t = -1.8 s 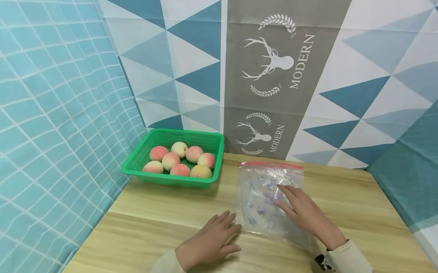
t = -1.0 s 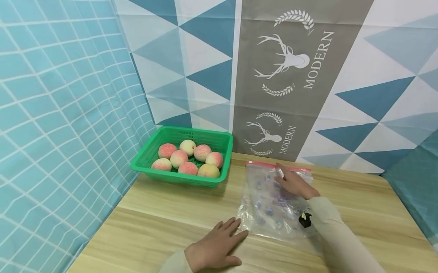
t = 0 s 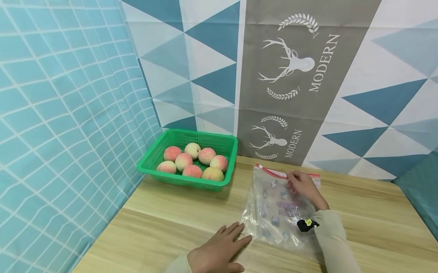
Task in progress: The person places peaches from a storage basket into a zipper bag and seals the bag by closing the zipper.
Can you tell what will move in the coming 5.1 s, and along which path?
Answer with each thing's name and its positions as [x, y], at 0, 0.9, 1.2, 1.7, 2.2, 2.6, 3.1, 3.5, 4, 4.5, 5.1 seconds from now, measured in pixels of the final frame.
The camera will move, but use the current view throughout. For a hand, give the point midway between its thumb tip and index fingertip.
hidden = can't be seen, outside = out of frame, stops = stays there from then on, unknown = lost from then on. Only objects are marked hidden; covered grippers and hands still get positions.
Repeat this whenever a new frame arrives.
clear printed bag with red zipper: [285, 206] [296, 214] [305, 211] [305, 211] [295, 211] [290, 205] [289, 201] [294, 195] [298, 195] [295, 192] [292, 191]
left hand: [245, 257] [246, 222] [249, 201] [240, 180] [259, 193] [256, 193] [250, 185] [253, 186] [269, 191] [264, 185] [259, 186]
right hand: [284, 178] [291, 175] [292, 174] [286, 176] [271, 179] [272, 173] [282, 177] [297, 175] [297, 179] [310, 177] [310, 175]

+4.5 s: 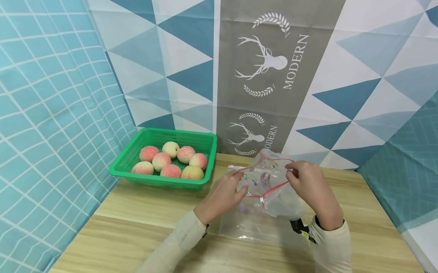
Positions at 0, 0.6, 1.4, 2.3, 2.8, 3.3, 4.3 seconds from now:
left hand: [243, 181] [239, 182] [237, 177] [249, 184] [247, 172] [243, 177] [199, 168]

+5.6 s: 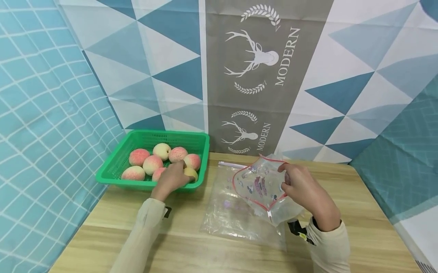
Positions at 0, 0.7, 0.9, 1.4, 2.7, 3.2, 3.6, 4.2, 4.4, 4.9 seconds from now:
clear printed bag with red zipper: [268, 189] [269, 189] [267, 189] [267, 190] [263, 195] [261, 198] [260, 200] [261, 200] stops
yellow peach: [189, 176] [189, 172] [189, 172] [189, 168] [214, 166] [217, 173] [224, 183] [234, 199] [233, 201] [237, 205]
left hand: [184, 177] [188, 173] [187, 171] [187, 166] [207, 171] [212, 176] [222, 184] [235, 200] [234, 201] [239, 205]
right hand: [280, 179] [280, 180] [279, 180] [279, 180] [270, 181] [267, 184] [265, 184] [264, 186] stops

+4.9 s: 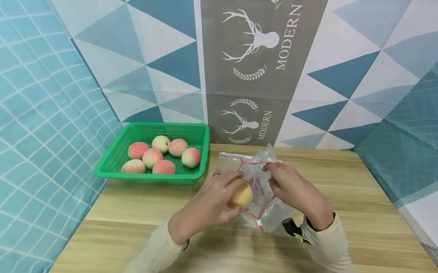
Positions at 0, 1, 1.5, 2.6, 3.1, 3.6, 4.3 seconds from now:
left hand: [241, 196] [244, 205] [238, 193] [222, 175] [215, 169] [207, 162] [200, 156]

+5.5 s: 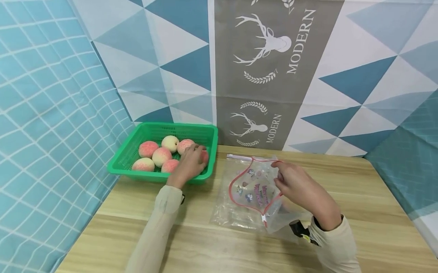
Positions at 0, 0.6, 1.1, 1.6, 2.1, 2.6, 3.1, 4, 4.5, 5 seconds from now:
left hand: [203, 156] [200, 158] [200, 157] [199, 157] [199, 157] [199, 156] [193, 153] [191, 151] [193, 150] [196, 150]

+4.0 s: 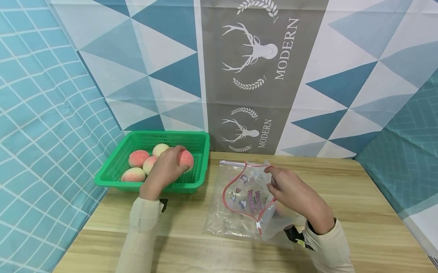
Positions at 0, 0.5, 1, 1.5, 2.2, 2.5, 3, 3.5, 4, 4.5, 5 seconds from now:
pink and cream peach: [185, 160] [185, 159] [188, 158] [190, 159] [195, 160] [200, 162] [211, 168] [224, 178] [230, 182] [237, 193] [240, 200]
left hand: [182, 158] [184, 157] [187, 157] [188, 158] [193, 160] [199, 162] [212, 170] [224, 181] [231, 186] [238, 196] [240, 202]

